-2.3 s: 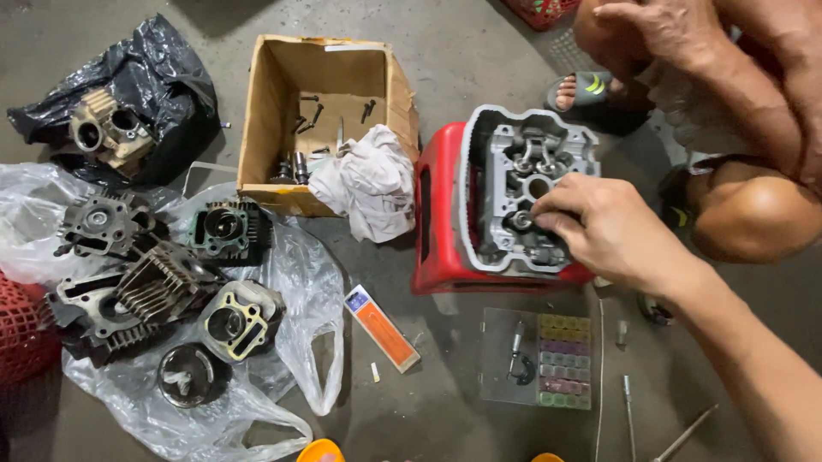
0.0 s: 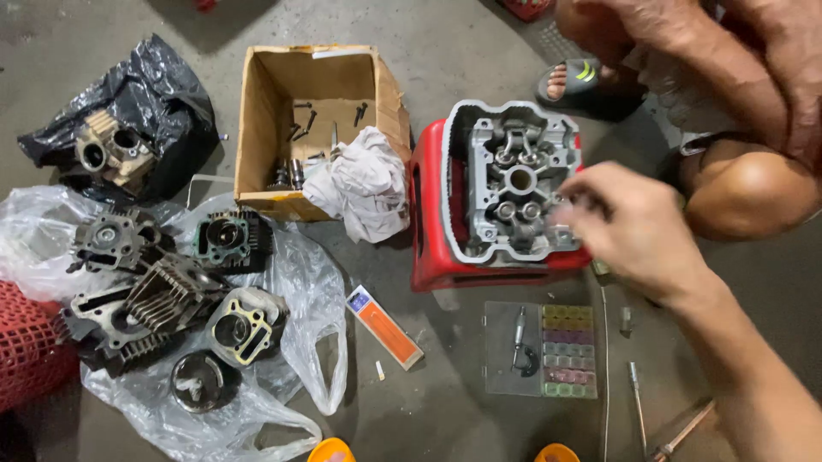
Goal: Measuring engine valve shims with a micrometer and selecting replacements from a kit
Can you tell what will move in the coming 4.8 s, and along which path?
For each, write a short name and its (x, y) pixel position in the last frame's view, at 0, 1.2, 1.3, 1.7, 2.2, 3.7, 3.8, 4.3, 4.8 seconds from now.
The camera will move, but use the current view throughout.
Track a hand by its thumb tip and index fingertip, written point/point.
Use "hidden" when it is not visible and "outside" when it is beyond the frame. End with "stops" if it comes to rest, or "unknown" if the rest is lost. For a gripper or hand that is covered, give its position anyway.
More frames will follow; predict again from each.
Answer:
silver aluminium cylinder head: (516, 184) (513, 210) (516, 212) (526, 198) (520, 212) stops
long thin magnetic pickup tool: (606, 379) (606, 379) (606, 379) (606, 379) hidden hidden hidden (627, 331) (681, 351)
left hand: outside (527, 368)/(501, 280) (513, 359)/(513, 296) (471, 321)/(478, 307) (440, 309)/(453, 286) (560, 407)/(568, 407) (533, 395)/(547, 392) (508, 434)/(498, 417) (509, 385)/(522, 354)
right hand: (566, 218)/(565, 193) (589, 108)/(560, 109) (584, 149)/(579, 110) (535, 243)/(524, 228) (568, 309)/(570, 294) (674, 383)/(665, 417) (695, 373)/(691, 411) (687, 394)/(652, 334) (706, 402)/(666, 338)

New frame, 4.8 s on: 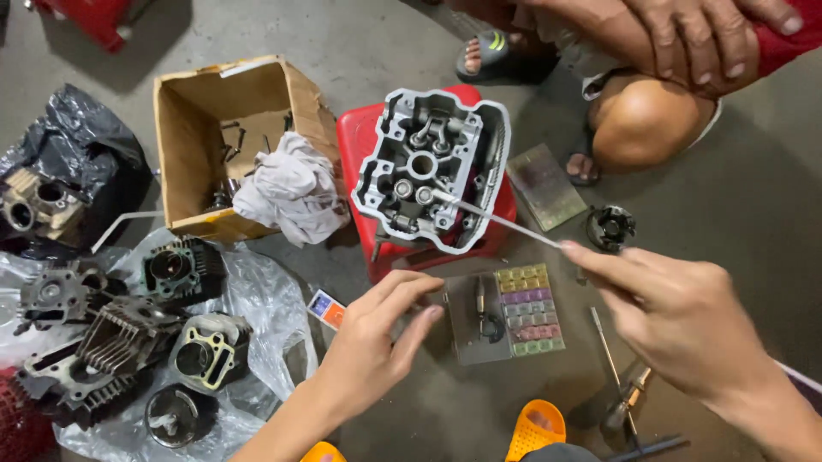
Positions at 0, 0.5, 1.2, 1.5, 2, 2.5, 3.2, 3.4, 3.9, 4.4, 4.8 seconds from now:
micrometer with black frame: (485, 313) (485, 313) (485, 313) (485, 313) (485, 313) (515, 334) (420, 331) (403, 332) (389, 335) (395, 332) (411, 326)
long thin magnetic pickup tool: (552, 244) (551, 241) (622, 395) (619, 380) (611, 334) stops
tiny round metal valve shim: (424, 195) (424, 195) (488, 394) (480, 378) (467, 348) (430, 335) (429, 359) (417, 365) (419, 373) (424, 375) (427, 372)
left hand: (434, 315)/(439, 285) (430, 309)/(437, 285) (471, 412)/(476, 398) (477, 372)/(481, 360) (457, 357)/(464, 352) (419, 337)/(428, 332) (416, 369)/(422, 356) (407, 370)/(410, 335) (411, 375)/(411, 344) (415, 379)/(412, 347) (419, 378)/(411, 359)
right hand: (615, 298)/(571, 249) (610, 297)/(568, 253) outside/(580, 451) (595, 447)/(590, 425) (530, 331)/(527, 315) (518, 341)/(518, 330) (482, 295)/(423, 268) (473, 289)/(404, 276) (445, 302)/(391, 281) (438, 298)/(388, 279) (438, 278)/(406, 295)

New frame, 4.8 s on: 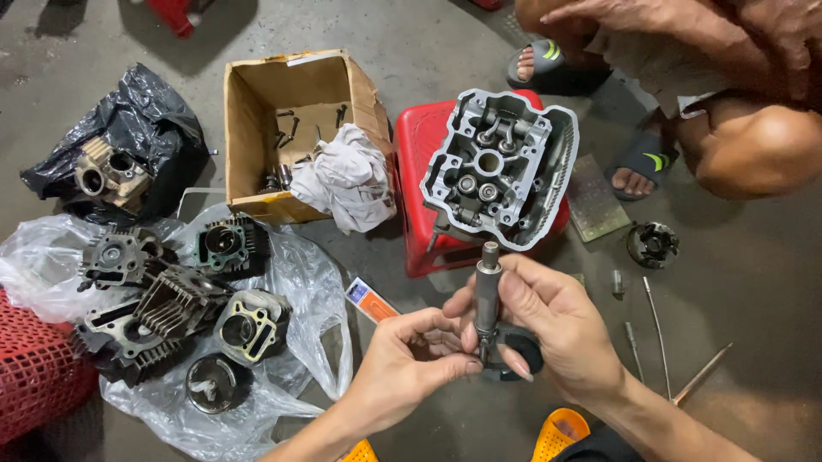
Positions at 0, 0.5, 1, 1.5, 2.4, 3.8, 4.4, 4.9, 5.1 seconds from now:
micrometer with black frame: (492, 316) (493, 311) (489, 310) (492, 310) (489, 308) (489, 309) (477, 321) (565, 355) (623, 339)
left hand: (474, 370)/(468, 351) (480, 373)/(484, 361) (481, 369)/(481, 369) (482, 370)/(480, 370) (480, 368)/(480, 368) (483, 367)/(487, 367) (478, 378)/(464, 373) (463, 388)/(460, 386) (464, 353)/(463, 359)
right hand: (509, 272)/(472, 287) (511, 269)/(475, 252) (537, 254)/(487, 250) (531, 253)/(477, 248) (531, 256)/(488, 262) (512, 261)/(471, 257) (476, 292)/(453, 297) (532, 339)/(501, 338) (584, 348)/(558, 335)

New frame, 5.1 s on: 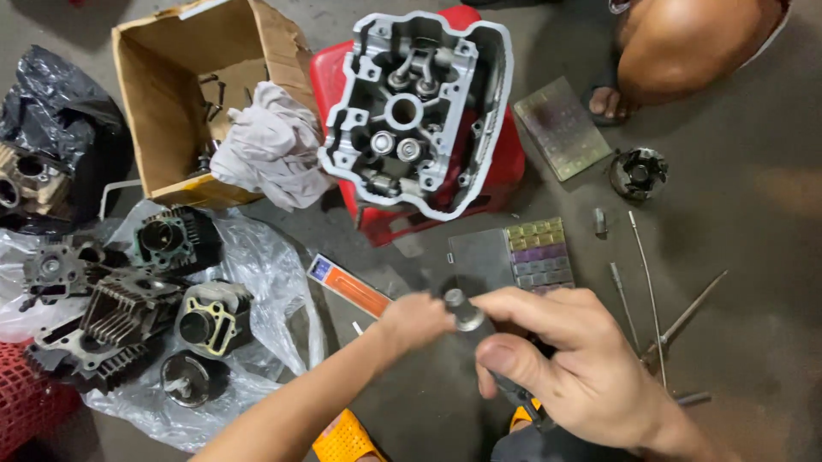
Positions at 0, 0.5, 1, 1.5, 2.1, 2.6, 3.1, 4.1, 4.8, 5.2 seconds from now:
micrometer with black frame: (495, 353) (578, 317) (608, 300) (571, 285) (554, 288) (560, 294) (559, 300) (558, 300) (578, 277) (391, 307)
tiny round metal valve shim: hidden hidden hidden hidden hidden hidden hidden hidden (451, 343) (393, 359)
left hand: (437, 321)/(438, 327) (520, 311)/(503, 318) (440, 375)/(426, 369) (467, 312)/(465, 309) (474, 317)/(472, 313) (471, 315)/(470, 306) (466, 319)/(468, 309) (475, 314)/(471, 309) (439, 346)/(452, 340) (383, 363)/(399, 351)
right hand: (479, 349)/(456, 332) (575, 304)/(541, 283) (625, 270)/(580, 262) (582, 256)/(545, 240) (560, 266)/(530, 244) (569, 267)/(541, 247) (573, 270)/(540, 252) (568, 272)/(540, 254) (602, 267)/(558, 202) (405, 282)/(370, 237)

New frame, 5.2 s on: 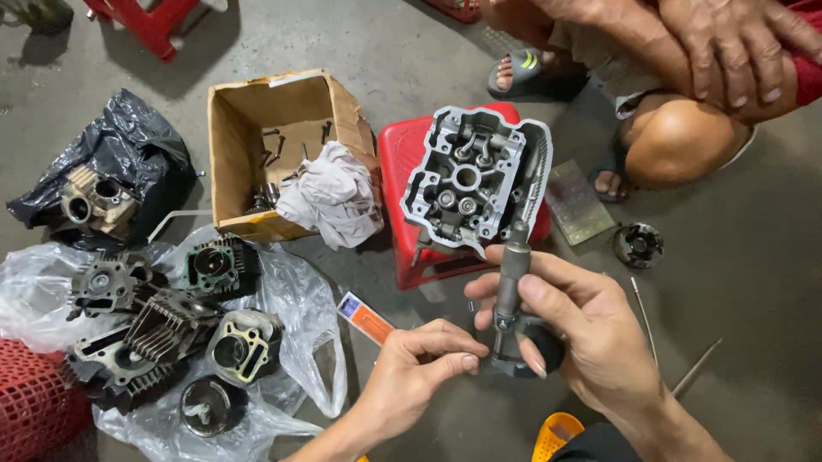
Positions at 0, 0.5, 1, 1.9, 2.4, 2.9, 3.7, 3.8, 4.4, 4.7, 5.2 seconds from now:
micrometer with black frame: (511, 304) (500, 324) (489, 330) (495, 319) (494, 321) (494, 317) (493, 318) (492, 317) (495, 319) (494, 320) (482, 319)
tiny round metal valve shim: (480, 361) (473, 368) (479, 380) (480, 375) (480, 368) (480, 365) (483, 366) (483, 366) (486, 373) stops
left hand: (472, 363)/(485, 355) (467, 378)/(473, 355) (471, 380)/(473, 361) (467, 376)/(470, 348) (468, 371)/(471, 349) (466, 369)/(470, 354) (472, 370)/(476, 349) (474, 370)/(476, 338) (478, 376)/(484, 344) (486, 385)/(493, 352) (480, 379)/(487, 375)
right hand: (528, 284)/(493, 253) (520, 311)/(473, 278) (503, 320)/(462, 289) (493, 309)/(479, 280) (497, 306)/(469, 260) (498, 303)/(470, 268) (509, 289)/(469, 269) (512, 286)/(468, 265) (504, 284)/(480, 290) (506, 282)/(481, 293) (483, 305)/(459, 300)

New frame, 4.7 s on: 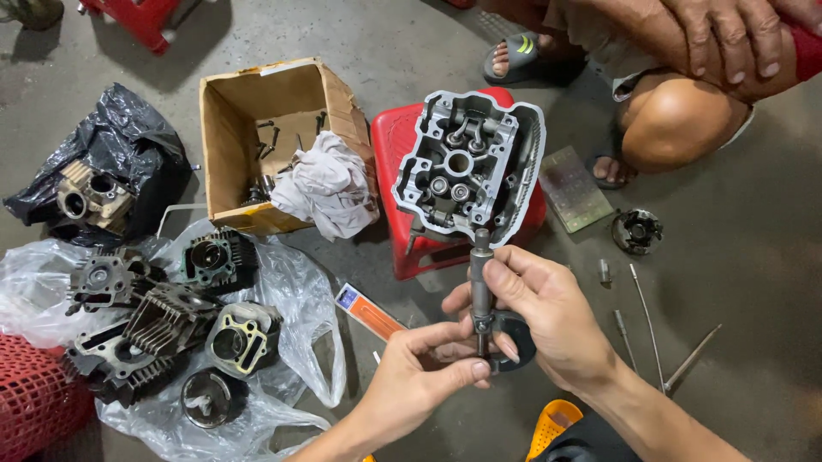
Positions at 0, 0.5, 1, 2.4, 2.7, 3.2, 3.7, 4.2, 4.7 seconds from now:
micrometer with black frame: (484, 303) (472, 302) (523, 321) (490, 314) stops
tiny round metal valve shim: (484, 362) (482, 358) (488, 334) (498, 336) (512, 333) (465, 186) (458, 187) (463, 189) hidden
left hand: (478, 370)/(486, 337) (473, 364)/(480, 361) (477, 334)/(489, 342) (492, 339)/(497, 344) (496, 349)/(499, 354) (487, 399)/(492, 394) (494, 414)/(487, 395) (490, 427)/(481, 401) (479, 421)/(472, 392)
right hand: (496, 265)/(472, 277) (474, 289)/(449, 284) (525, 348)/(531, 313) (505, 350)/(502, 334) (525, 336)/(522, 328) (479, 192)/(470, 188) (468, 185)/(467, 181) (479, 178)/(472, 182) (476, 179)/(481, 168)

